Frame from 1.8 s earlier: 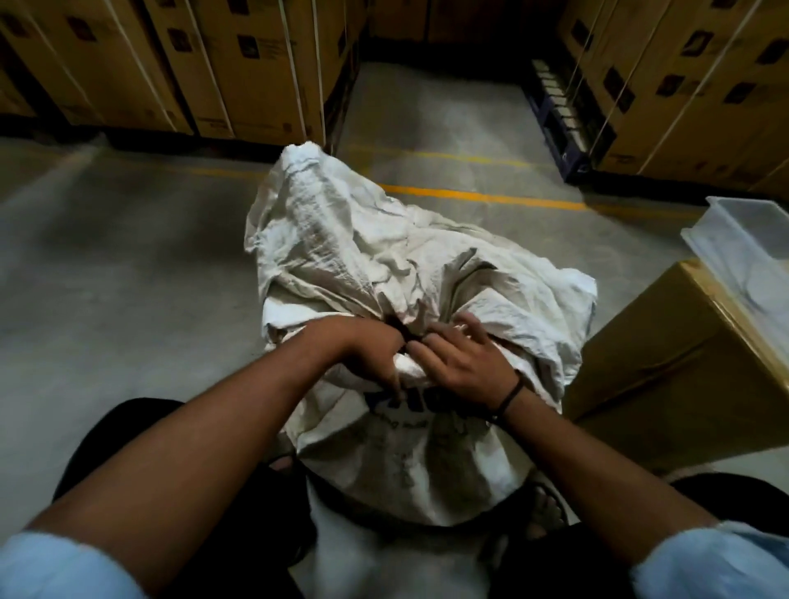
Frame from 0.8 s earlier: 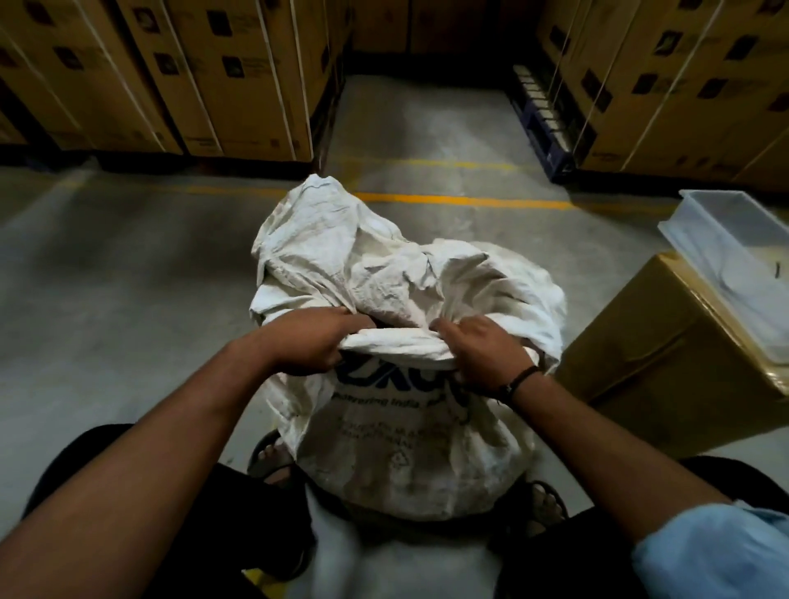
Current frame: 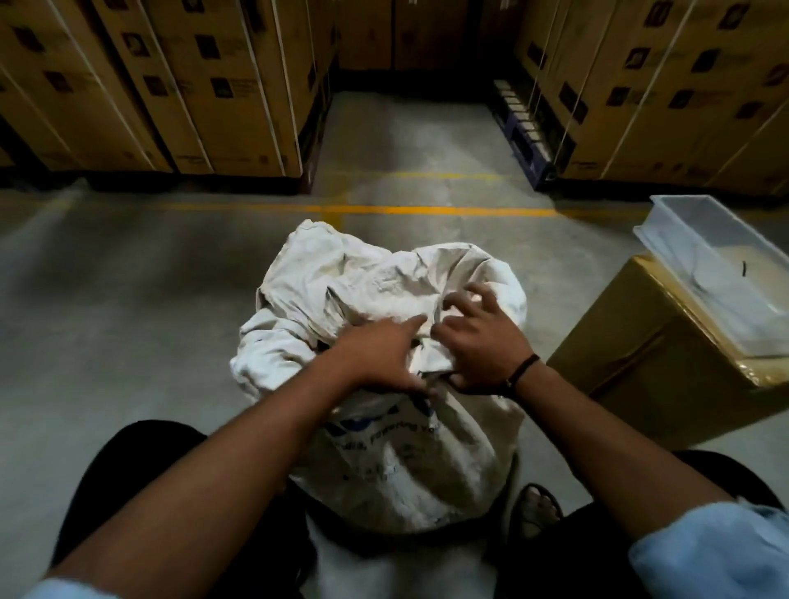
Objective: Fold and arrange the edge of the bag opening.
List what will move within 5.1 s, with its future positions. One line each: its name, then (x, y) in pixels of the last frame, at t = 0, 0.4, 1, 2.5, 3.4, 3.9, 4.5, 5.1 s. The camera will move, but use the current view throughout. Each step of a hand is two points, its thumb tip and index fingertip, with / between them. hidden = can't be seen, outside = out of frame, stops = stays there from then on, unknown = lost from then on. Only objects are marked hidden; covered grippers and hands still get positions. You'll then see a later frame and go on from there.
white woven sack: (388, 377) (389, 373) (394, 378) (397, 377) (404, 383) (409, 387) (406, 393) (399, 386)
left hand: (435, 399)/(426, 329) (423, 402)/(415, 352) (440, 398)/(430, 345) (428, 410)/(429, 370) (374, 451)/(375, 393) (367, 403)/(376, 372) (332, 437)/(371, 367) (357, 435)/(396, 366)
right hand: (448, 370)/(441, 337) (457, 344)/(444, 319) (463, 418)/(435, 351) (457, 419)/(442, 365) (464, 414)/(456, 391) (397, 441)/(391, 362) (399, 394)/(386, 362) (376, 413)/(385, 379)

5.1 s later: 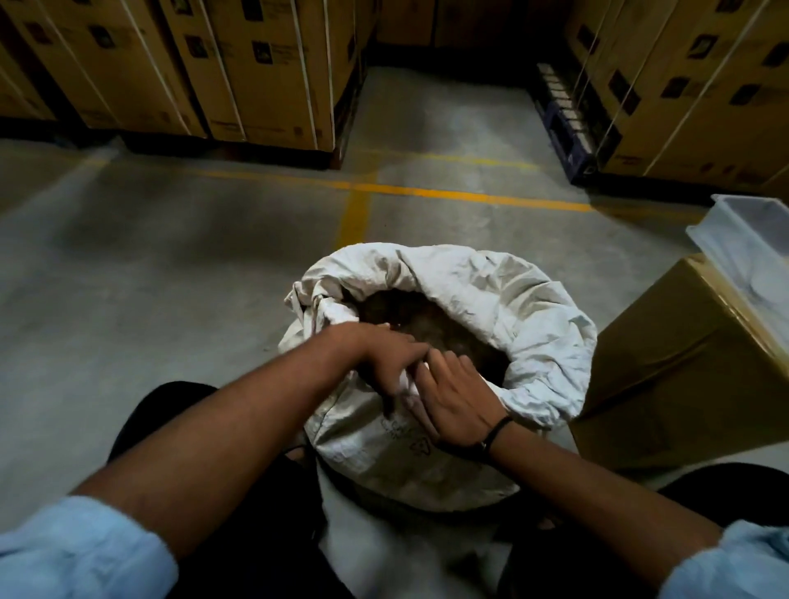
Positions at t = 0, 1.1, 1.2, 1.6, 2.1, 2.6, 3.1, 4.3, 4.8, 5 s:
white woven sack: (434, 368) (436, 371) (435, 373) (426, 373) (423, 367) (428, 375) (429, 382) (429, 384) (440, 388) (443, 384)
left hand: (390, 411)/(430, 348) (417, 381)/(426, 362) (412, 380)/(422, 361) (417, 456)/(416, 454) (475, 395)/(454, 363) (447, 333)/(455, 257) (410, 287)/(432, 240) (425, 340)/(399, 301) (467, 326)/(443, 309) (478, 345)/(495, 265)
right hand: (409, 392)/(419, 360) (471, 361)/(478, 320) (501, 337)/(558, 293) (496, 331)/(554, 281) (507, 316)/(543, 294) (508, 353)/(497, 300) (482, 331)/(491, 296) (511, 362)/(524, 315) (494, 343)/(500, 303) (510, 343)/(516, 323)

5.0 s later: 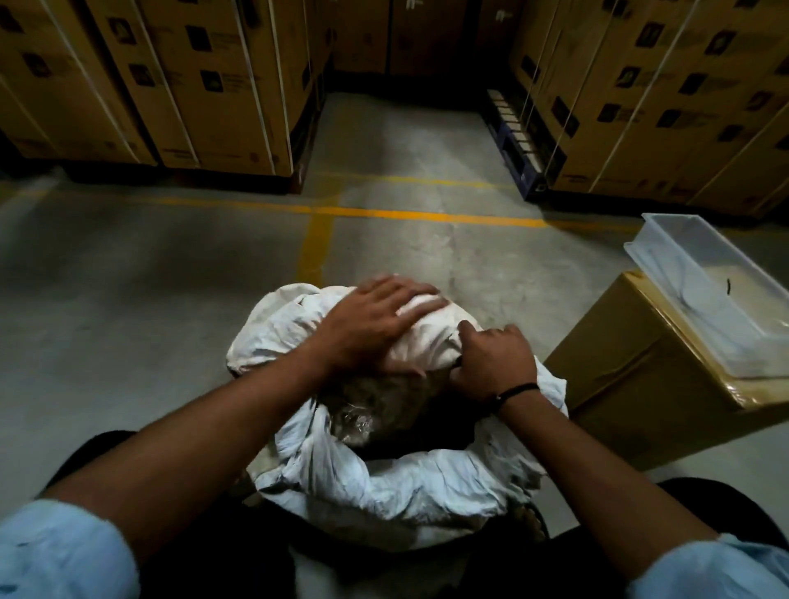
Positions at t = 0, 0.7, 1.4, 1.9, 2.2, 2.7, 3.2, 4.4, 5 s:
white woven sack: (397, 417) (395, 415) (398, 415) (397, 417) (397, 418) (401, 414) (395, 414) (394, 411) (377, 414)
left hand: (429, 375)/(441, 293) (409, 391)/(428, 319) (405, 377)/(412, 326) (379, 353)/(382, 315) (377, 367)/(380, 312) (370, 352)/(374, 324) (364, 357)/(331, 318) (352, 361)/(340, 345) (334, 368)/(311, 360)
right hand: (463, 369)/(468, 348) (447, 376)/(452, 335) (421, 360)/(424, 326) (408, 346)/(408, 294) (400, 341)/(409, 313) (366, 337)/(357, 281) (376, 343)/(369, 280) (358, 358)/(332, 313) (329, 361)/(338, 337)

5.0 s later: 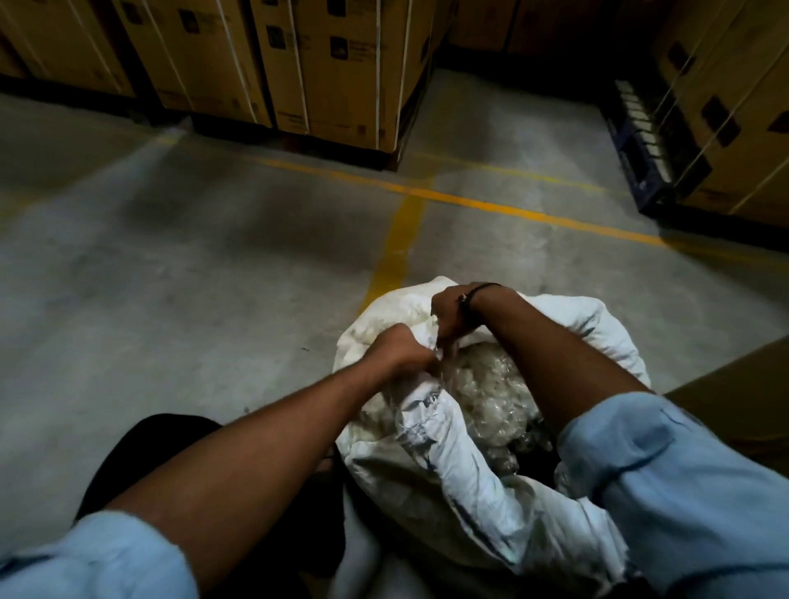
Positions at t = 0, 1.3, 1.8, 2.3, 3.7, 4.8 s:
white woven sack: (481, 426) (495, 415) (495, 411) (495, 408) (508, 432) (492, 423)
left hand: (444, 367)/(418, 352) (415, 302)/(416, 318) unknown
right hand: (437, 358)/(447, 334) (387, 390)/(430, 328) unknown

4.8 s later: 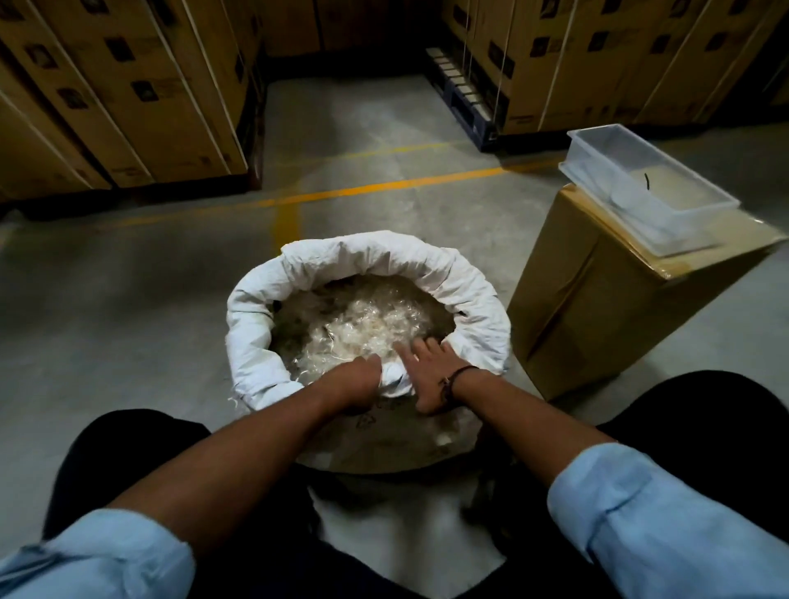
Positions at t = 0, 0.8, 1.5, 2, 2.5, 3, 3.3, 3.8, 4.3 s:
white woven sack: (370, 352) (371, 351) (371, 349) (376, 345) (374, 343) (371, 345) (373, 348) (386, 349) (384, 350)
left hand: (370, 390)/(374, 361) (423, 427)/(427, 403) (455, 380)/(446, 343) (454, 370)/(446, 342) (442, 362)/(428, 342) (437, 288)/(437, 267) (412, 288)/(435, 236) (430, 290)/(413, 280) (421, 279)/(422, 244)
right hand: (422, 394)/(402, 341) (442, 347)/(434, 344) (450, 373)/(431, 317) (457, 322)/(449, 320) (451, 290)/(478, 241) (457, 286)/(479, 247) (438, 297)/(450, 251) (431, 300)/(430, 288) (449, 273)/(455, 261)

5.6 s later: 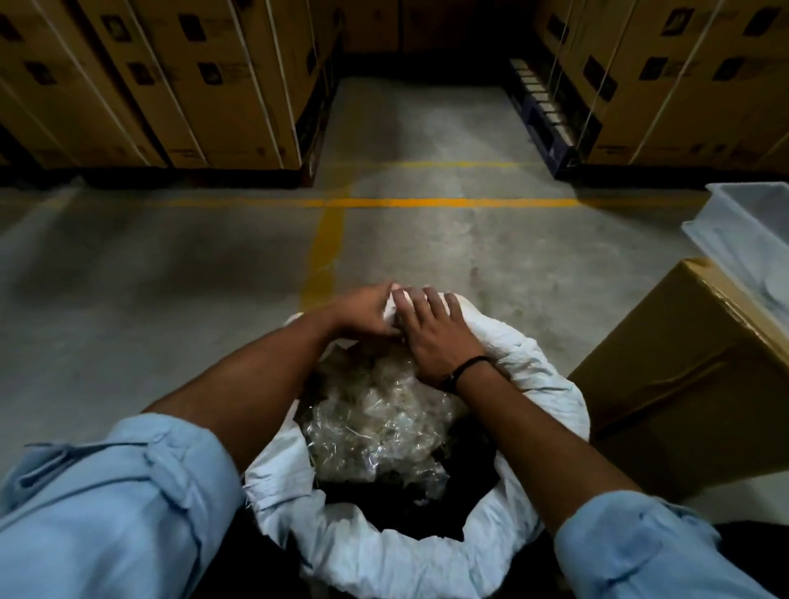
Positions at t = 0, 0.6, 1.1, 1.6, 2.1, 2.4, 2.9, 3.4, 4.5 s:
white woven sack: (413, 438) (415, 439) (405, 436) (393, 423) (399, 421) (400, 444) (398, 445) (396, 449) (391, 440)
left hand: (405, 339)/(401, 300) (372, 336)/(364, 274) (370, 326)/(342, 287) (332, 296)/(287, 291) (280, 332)/(249, 345) (354, 443)/(362, 353) (348, 535)/(373, 473) (323, 512)/(361, 464) (333, 551)/(355, 438)
right hand: (416, 345)/(403, 294) (414, 312)/(411, 275) (407, 300)/(407, 296) (449, 347)/(474, 291) (533, 323)/(545, 299) (378, 516)/(387, 424) (435, 513)/(422, 477) (415, 511)/(404, 484) (494, 471)/(478, 451)

